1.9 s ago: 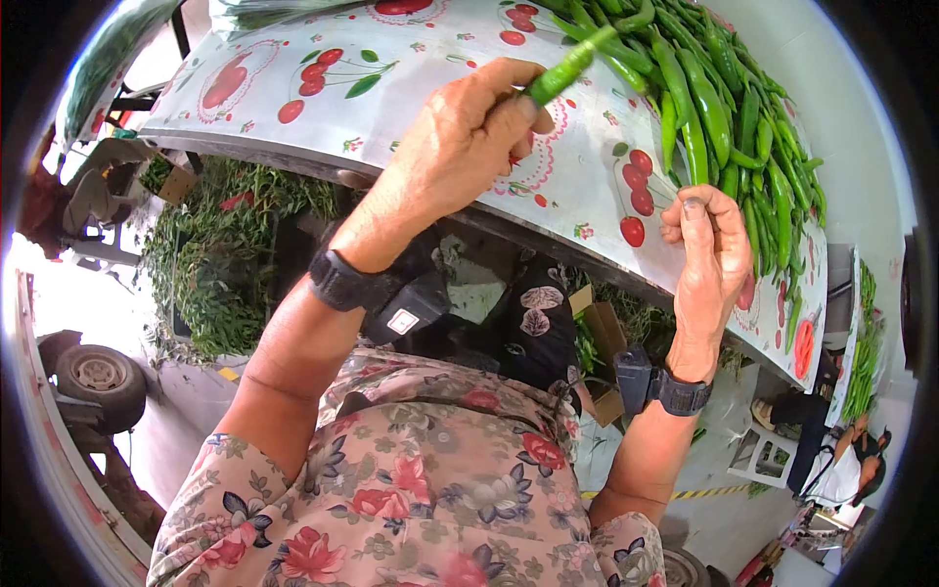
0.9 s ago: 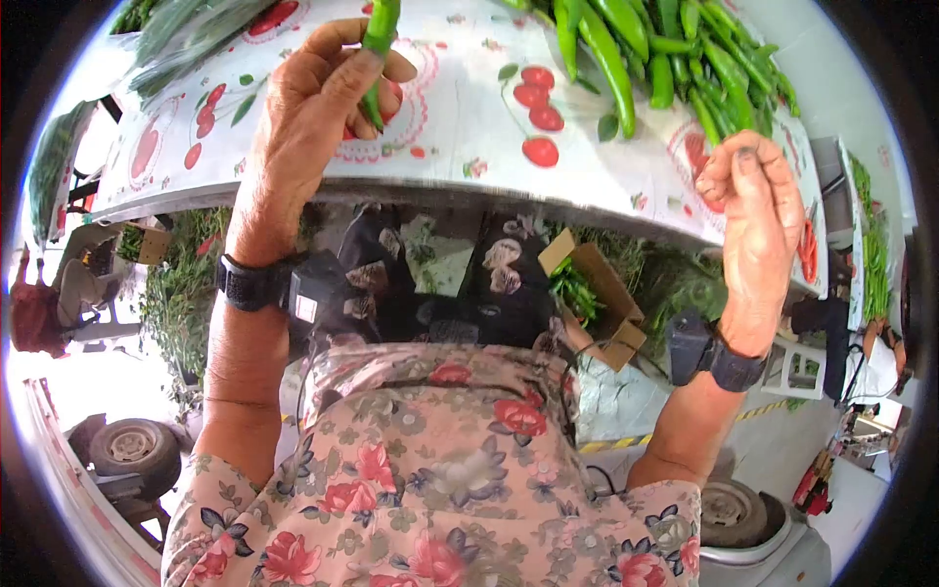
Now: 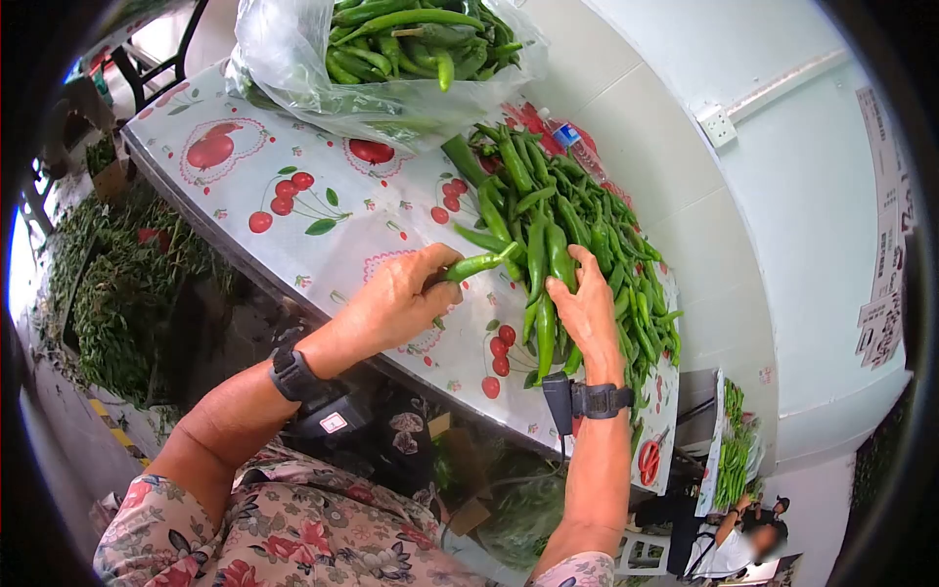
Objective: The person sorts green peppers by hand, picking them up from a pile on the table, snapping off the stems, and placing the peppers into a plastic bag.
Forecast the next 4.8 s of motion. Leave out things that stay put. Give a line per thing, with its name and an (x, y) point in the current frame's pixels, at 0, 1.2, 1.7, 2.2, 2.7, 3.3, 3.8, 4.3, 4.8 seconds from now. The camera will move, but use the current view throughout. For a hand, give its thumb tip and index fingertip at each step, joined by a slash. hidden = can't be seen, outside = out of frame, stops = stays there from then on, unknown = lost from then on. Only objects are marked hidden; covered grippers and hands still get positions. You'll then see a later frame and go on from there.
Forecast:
curved green pepper: (467, 269) (468, 270) (452, 243) (437, 234) (436, 231) (436, 229) (466, 186) (485, 12) hidden
large thick green pepper: (559, 257) (586, 189) (474, 47) (487, 53) (451, 53) (456, 64) stops
slender green pepper: (481, 239) (481, 239) (481, 239) (481, 239) (481, 239) (481, 239) (481, 239) (467, 265) (481, 264)
left hand: (447, 290)/(455, 273) (452, 295)/(455, 267) (442, 270)/(442, 251) (439, 261)/(441, 244) (438, 262)/(440, 251) (434, 257)/(442, 232) (438, 257)/(446, 246) (447, 290)/(458, 275) (444, 280)/(456, 277)
right hand: (553, 280)/(574, 249) (584, 246)/(591, 236) (497, 98)/(497, 88) (495, 89)/(500, 77) (443, 76)/(460, 69) (484, 90)/(478, 94) (529, 154)/(521, 152) (520, 46)/(528, 37) (537, 162)/(531, 151)

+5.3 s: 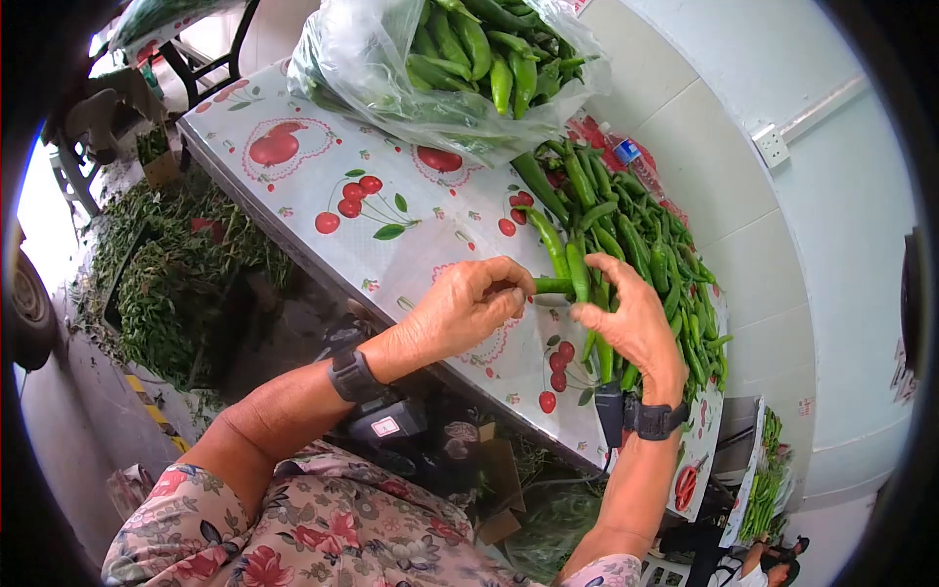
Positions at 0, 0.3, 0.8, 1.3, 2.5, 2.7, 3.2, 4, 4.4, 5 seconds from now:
slender green pepper: (550, 285) (549, 280) (553, 288) (554, 296) (534, 285) (537, 289) (547, 294) (547, 299) (547, 302) (560, 303)
medium green pepper: (578, 271) (578, 271) (578, 248) (590, 236) (536, 46) (545, 56) hidden hidden hidden hidden
long bright green pepper: (605, 354) (605, 354) (605, 354) (605, 354) (605, 354) (605, 354) (605, 354) (538, 301) (534, 308) (544, 322)
right hand: (582, 310)/(595, 260) (601, 289)/(602, 263) (591, 292)/(592, 258) (614, 262)/(619, 243) (558, 57)/(564, 56) (579, 83)/(582, 76) (619, 338)/(626, 329) (546, 324)/(554, 292) (555, 315)/(563, 290) (586, 328)/(586, 302)

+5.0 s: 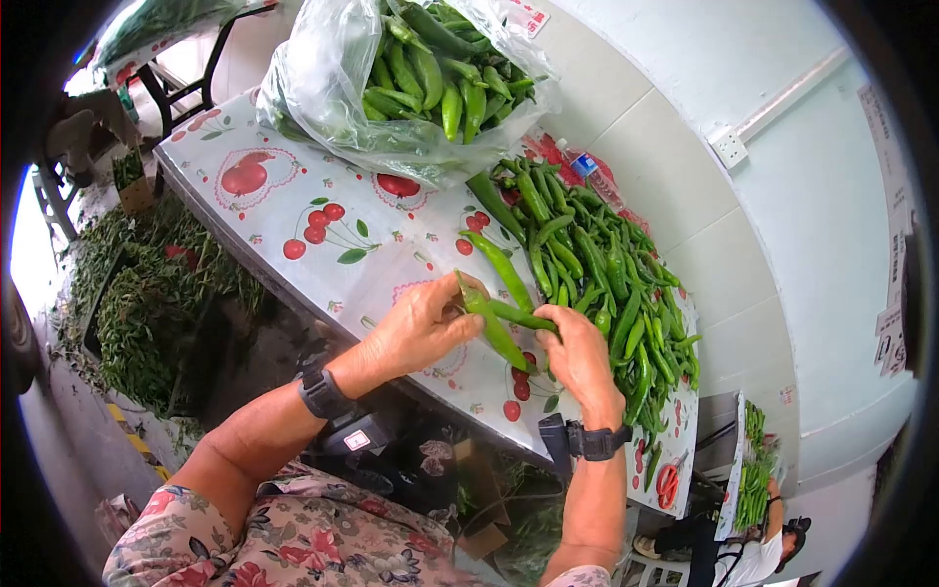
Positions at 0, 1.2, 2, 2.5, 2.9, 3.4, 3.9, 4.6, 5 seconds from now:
slender green pepper: (514, 314) (459, 55) (410, 74) (410, 74) (410, 74) (410, 74) hidden hidden hidden
long bright green pepper: (494, 330) (492, 334) (472, 287) (488, 284) (481, 108) (463, 109) (447, 110) stops
light green pointed pepper: (502, 269) (502, 269) (502, 269) (502, 269) (502, 269) (502, 269) (498, 259) (493, 275) (485, 294)
left hand: (479, 320)/(478, 297) (480, 331)/(478, 300) (455, 282)/(459, 260) (455, 270)/(454, 261) (470, 308)/(478, 291) (472, 307)/(477, 302) (472, 310)/(481, 306) (474, 315)/(485, 298) (469, 319)/(476, 314)
right hand: (545, 337)/(544, 313) (512, 83)/(517, 66) (522, 302)/(520, 285) (544, 325)/(537, 316) (546, 168)/(524, 176) (440, 95)/(459, 95) (507, 290)/(519, 271) (517, 311)/(513, 282) (597, 382)/(604, 351)

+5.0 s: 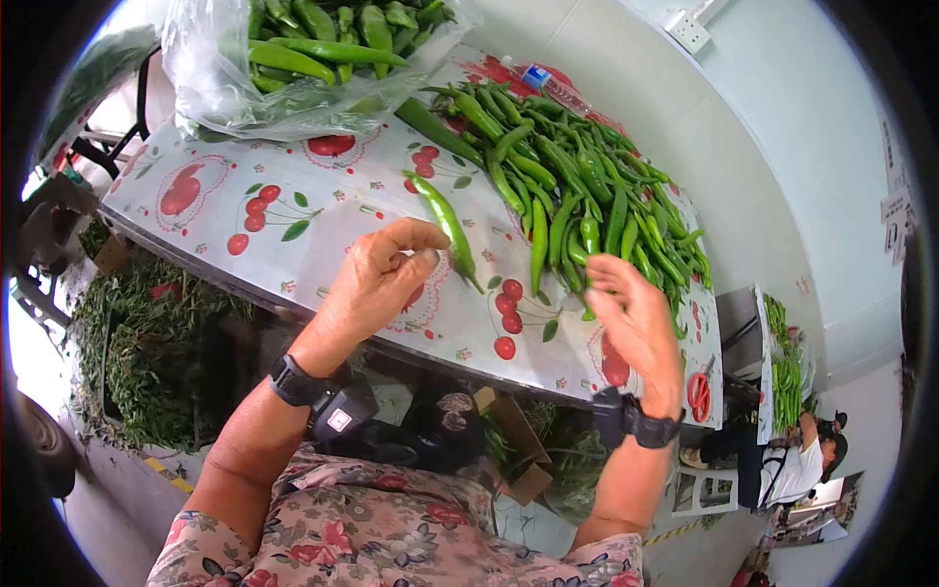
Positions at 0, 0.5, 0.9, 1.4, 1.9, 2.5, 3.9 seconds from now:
left hand: (425, 259)/(434, 252) (430, 259)/(440, 253) (422, 258)/(432, 258) (442, 261)/(448, 260) (446, 262)/(448, 264) (448, 269)/(448, 269) (463, 230)/(505, 207)
right hand: (592, 298)/(593, 261) (610, 323)/(626, 301) (591, 260)/(597, 238) (639, 260)/(648, 240) (643, 307)/(676, 286) (642, 297)/(674, 283) (639, 293)/(672, 279)

